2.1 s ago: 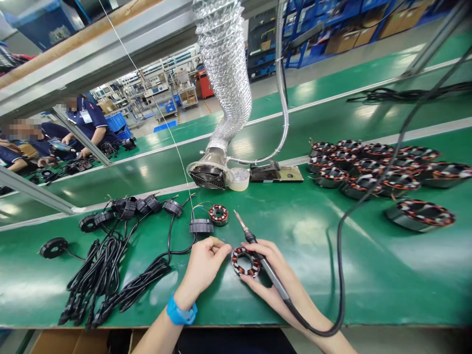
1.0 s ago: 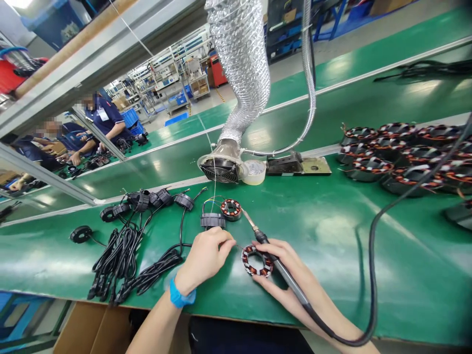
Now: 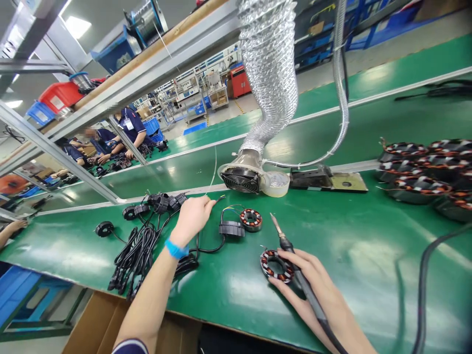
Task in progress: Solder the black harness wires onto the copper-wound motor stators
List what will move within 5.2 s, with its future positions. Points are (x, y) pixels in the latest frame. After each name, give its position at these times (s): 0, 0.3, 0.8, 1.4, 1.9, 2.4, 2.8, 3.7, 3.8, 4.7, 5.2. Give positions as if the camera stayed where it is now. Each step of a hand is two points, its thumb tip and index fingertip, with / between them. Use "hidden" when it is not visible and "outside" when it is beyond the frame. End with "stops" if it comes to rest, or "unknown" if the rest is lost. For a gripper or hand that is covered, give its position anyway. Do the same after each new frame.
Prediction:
soldering iron: (301, 277) (299, 274) (302, 274) (320, 281) (317, 280) (313, 288) (315, 290) (308, 286) (309, 284) (302, 264) (350, 287)
copper-wound motor stator: (277, 266) (275, 265) (278, 263) (273, 256) (275, 258) (276, 258) (272, 259) (268, 257) (269, 257) (272, 258) (273, 259)
black cable harness with round housing: (199, 208) (196, 209) (189, 211) (227, 249) (233, 254) (236, 259) (233, 259) (227, 256) (225, 255) (231, 263) (229, 265)
left hand: (215, 203)/(212, 211) (221, 201)/(220, 199) (207, 205)/(202, 206) (271, 271)/(271, 276) (282, 281)/(281, 288) (277, 283)/(267, 281) (272, 275)/(269, 277) (272, 277)/(277, 285) (272, 274)/(276, 280) (252, 241)/(250, 247) (252, 240)/(251, 246)
right hand: (276, 273)/(279, 253) (278, 273)/(280, 253) (279, 270)/(280, 250) (285, 268)/(291, 252) (289, 279)/(295, 263) (283, 283)/(289, 267) (280, 277)/(290, 266) (279, 272)/(280, 263) (280, 271)/(282, 261) (277, 248)/(278, 240) (314, 260)/(303, 262)

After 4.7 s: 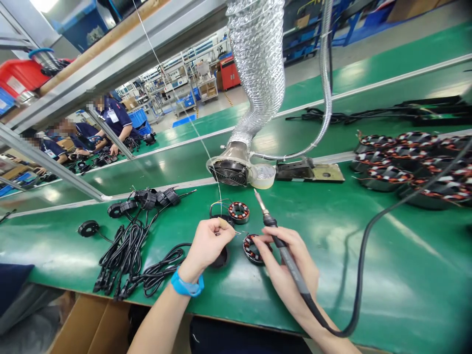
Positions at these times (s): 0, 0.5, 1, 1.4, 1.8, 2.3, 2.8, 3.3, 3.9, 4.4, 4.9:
soldering iron: (285, 253) (326, 271) (321, 270) (327, 269) (330, 270) (288, 258) (258, 247) (264, 247) (268, 242) (282, 256) (322, 288)
left hand: (238, 233)/(236, 239) (238, 232)/(237, 238) (239, 232)/(237, 238) (239, 231)/(237, 237) (239, 232)/(237, 237) (239, 231)/(237, 236) (244, 234)/(237, 241) (248, 234)/(236, 242) (242, 234)/(234, 240) (241, 239)/(235, 245) (245, 239)/(236, 246)
right hand: (261, 239)/(263, 232) (295, 248)/(285, 251) (284, 249)/(276, 249) (292, 245)/(283, 247) (295, 246)/(287, 249) (265, 239)/(260, 229) (251, 236)/(240, 221) (254, 240)/(246, 227) (252, 240)/(249, 223) (260, 242)/(258, 232) (289, 264)/(282, 263)

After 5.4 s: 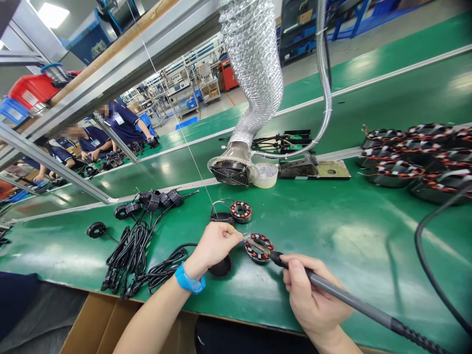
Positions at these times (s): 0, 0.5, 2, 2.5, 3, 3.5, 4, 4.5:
soldering iron: (324, 285) (329, 280) (330, 291) (287, 265) (261, 247) (269, 254) (263, 251) (280, 264)
black cable harness with round housing: (220, 265) (219, 264) (220, 263) (220, 264) (220, 265) (221, 264) (231, 258) (222, 263)
left hand: (245, 236)/(238, 244) (247, 236)/(237, 244) (245, 234)/(237, 243) (246, 234)/(238, 243) (248, 234)/(239, 244) (251, 237)/(239, 245) (256, 238)/(236, 246) (250, 237)/(241, 245)
right hand: (288, 260)/(283, 259) (299, 256)/(289, 257) (293, 264)/(286, 259) (267, 246)/(262, 233) (252, 239)/(242, 222) (254, 244)/(246, 227) (253, 249)/(246, 227) (262, 252)/(258, 236)

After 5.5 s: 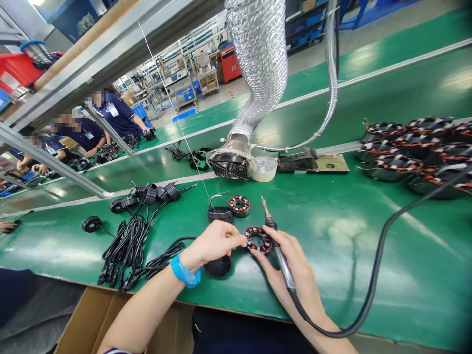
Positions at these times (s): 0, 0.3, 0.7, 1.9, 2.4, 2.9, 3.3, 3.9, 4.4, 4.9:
soldering iron: (281, 256) (289, 261) (321, 299) hidden hidden (302, 269) (267, 242) (275, 243) (282, 245) (283, 248)
copper-wound motor stator: (258, 240) (258, 241) (258, 240) (258, 240) (258, 240) (258, 240) (256, 241) (262, 245) (267, 248) (267, 246)
left hand: (248, 240)/(245, 249) (247, 239)/(245, 248) (247, 240)/(245, 248) (248, 238)/(244, 248) (248, 238)/(243, 248) (247, 238)/(243, 247) (246, 237)/(243, 245) (243, 253)/(236, 255) (259, 255)/(241, 256) (255, 245)/(244, 246)
right hand: (258, 246)/(262, 227) (265, 249)/(270, 232) (304, 282)/(292, 279) unknown

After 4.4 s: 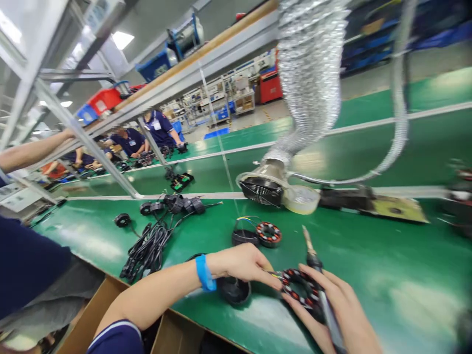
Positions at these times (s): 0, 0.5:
left hand: (290, 295)/(268, 289) (287, 282)/(272, 279)

